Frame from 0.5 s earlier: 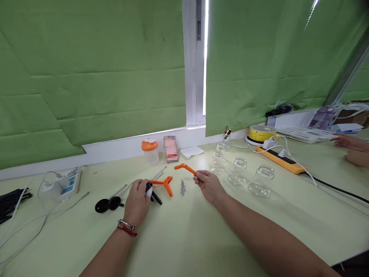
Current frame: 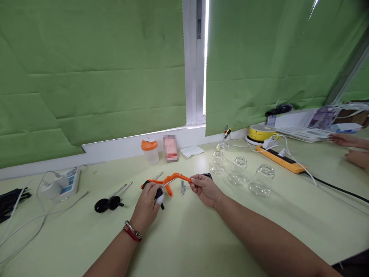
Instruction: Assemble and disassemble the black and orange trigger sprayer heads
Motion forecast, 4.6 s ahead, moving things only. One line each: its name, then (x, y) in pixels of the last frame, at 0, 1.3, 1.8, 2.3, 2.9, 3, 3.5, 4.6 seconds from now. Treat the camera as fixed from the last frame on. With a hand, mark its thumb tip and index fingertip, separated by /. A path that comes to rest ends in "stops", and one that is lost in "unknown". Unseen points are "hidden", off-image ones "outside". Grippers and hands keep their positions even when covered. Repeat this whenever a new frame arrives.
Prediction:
black sprayer head with metal tube: (159, 192) (164, 200) (166, 201) (167, 204) (157, 193) stops
orange trigger lever: (178, 176) (173, 194) (172, 196) (173, 197) (165, 186) (165, 186) (165, 186) (166, 188)
small metal pin: hidden hidden hidden hidden hidden hidden (179, 191) (174, 205)
left hand: (160, 195)/(164, 186) (168, 203)/(168, 190) (172, 206)/(168, 185) (173, 208)/(174, 190) (163, 191)/(160, 181) (163, 191)/(161, 181) (164, 192)/(161, 182) (166, 193)/(163, 183)
right hand: (191, 179)/(192, 179) (183, 195)/(184, 195) (183, 196)/(184, 196) (183, 197)/(183, 196) (180, 202)/(176, 191) (179, 205)/(176, 192) (177, 213)/(173, 202) (187, 233)/(177, 225)

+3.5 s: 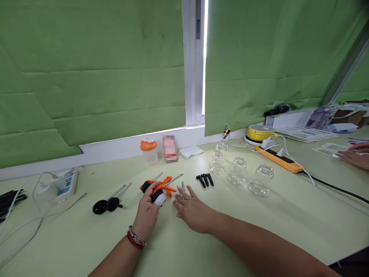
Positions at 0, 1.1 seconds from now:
small metal pin: (179, 192) (173, 206)
right hand: (177, 214)/(173, 203) (187, 234)/(177, 226)

